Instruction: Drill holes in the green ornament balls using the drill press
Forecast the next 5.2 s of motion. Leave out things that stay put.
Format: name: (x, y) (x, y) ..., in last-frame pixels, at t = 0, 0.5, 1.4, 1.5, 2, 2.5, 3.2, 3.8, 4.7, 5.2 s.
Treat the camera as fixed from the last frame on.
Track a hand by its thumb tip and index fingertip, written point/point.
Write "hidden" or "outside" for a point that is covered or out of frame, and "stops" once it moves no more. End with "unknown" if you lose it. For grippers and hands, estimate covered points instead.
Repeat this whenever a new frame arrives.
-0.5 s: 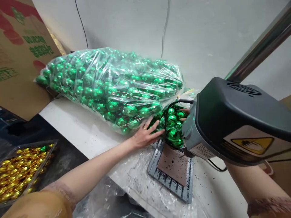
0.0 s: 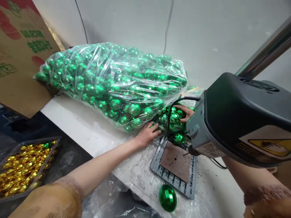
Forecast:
green ornament ball: hidden hidden hidden hidden hidden hidden hidden hidden (146, 183) (146, 164)
green ornament ball: (168, 197) (148, 185) (148, 148) (145, 142) (147, 137) (145, 135) hidden hidden hidden hidden
green ornament ball: hidden hidden hidden hidden hidden hidden (136, 182) (141, 160) (136, 149) (125, 154)
green ornament ball: hidden hidden hidden hidden hidden hidden (146, 150) (154, 137) hidden hidden
green ornament ball: hidden hidden hidden hidden hidden hidden hidden hidden (153, 161) (147, 144)
left hand: (154, 130)/(159, 128) (155, 204)/(167, 195) (151, 157)/(149, 142) (148, 149)/(144, 136) (149, 144)/(149, 133) (149, 142)/(151, 135) (138, 139)/(142, 133) (140, 149)/(140, 138) (135, 150)/(139, 139) (136, 147)/(138, 138)

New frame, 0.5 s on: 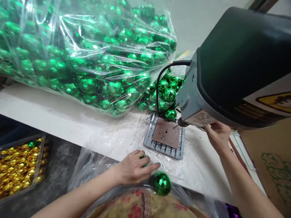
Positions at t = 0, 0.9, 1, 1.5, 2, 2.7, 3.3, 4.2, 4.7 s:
green ornament ball: hidden hidden hidden hidden hidden hidden hidden (140, 161) (138, 144)
green ornament ball: (143, 159) (139, 130) (136, 124) (136, 119) (135, 118) hidden hidden hidden hidden
green ornament ball: hidden hidden hidden hidden hidden (124, 169) (129, 144) (123, 134) (111, 141)
green ornament ball: hidden hidden hidden hidden hidden (136, 132) (143, 118) hidden hidden
green ornament ball: hidden hidden hidden hidden hidden hidden hidden (144, 140) (137, 126)
left hand: (150, 173)/(160, 165) (143, 137)/(139, 124) (139, 130)/(133, 119) (140, 125)/(138, 115) (139, 124)/(141, 116) (127, 122)/(131, 116) (130, 132)/(128, 121) (126, 133)/(128, 123) (125, 131)/(126, 122)
right hand: (207, 125)/(208, 122) (217, 132)/(212, 131) (214, 125)/(210, 125) (193, 109)/(199, 104) (191, 119)/(197, 112) (122, 159)/(127, 135) (175, 132)/(174, 130) (136, 171)/(138, 147) (185, 128)/(185, 129)

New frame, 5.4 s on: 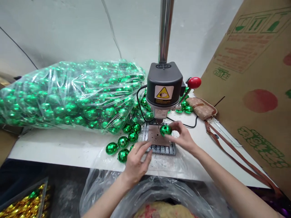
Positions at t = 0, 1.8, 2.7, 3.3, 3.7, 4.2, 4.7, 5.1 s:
drill press lever with red knob: (194, 82) (194, 82) (194, 82) (194, 82) (193, 84) (192, 83) (190, 87) (192, 110)
green ornament ball: hidden hidden (140, 128) (152, 137) (152, 130) (158, 132) stops
left hand: (149, 152)/(150, 141) (146, 115)/(144, 114) (137, 114)/(142, 120) (156, 136)/(150, 130) (155, 130)/(147, 126) (161, 136)/(157, 126) stops
right hand: (165, 135)/(170, 128) (164, 115)/(165, 111) (179, 111)/(179, 110) (199, 64)/(187, 69) (191, 70)/(183, 77) (191, 67)/(183, 76) (190, 59)/(193, 87) (189, 94)/(191, 119)

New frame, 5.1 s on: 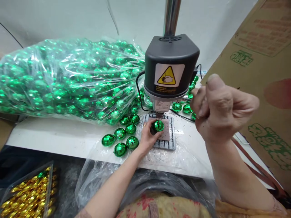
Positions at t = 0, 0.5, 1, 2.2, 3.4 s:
drill press lever with red knob: (205, 103) (202, 117) (198, 122) (207, 83) (208, 81)
green ornament ball: (158, 126) (159, 126) (158, 126) (152, 174) hidden
green ornament ball: (132, 143) (132, 143) (132, 143) (132, 143) (153, 126)
left hand: (162, 131)/(158, 119) (162, 131)/(158, 120) (162, 131)/(157, 120) (156, 181)/(152, 168) (156, 129)/(149, 119)
right hand: (208, 79)/(204, 116) (198, 105)/(202, 128) (188, 118)/(198, 135) (209, 50)/(214, 90) (213, 51)/(209, 90)

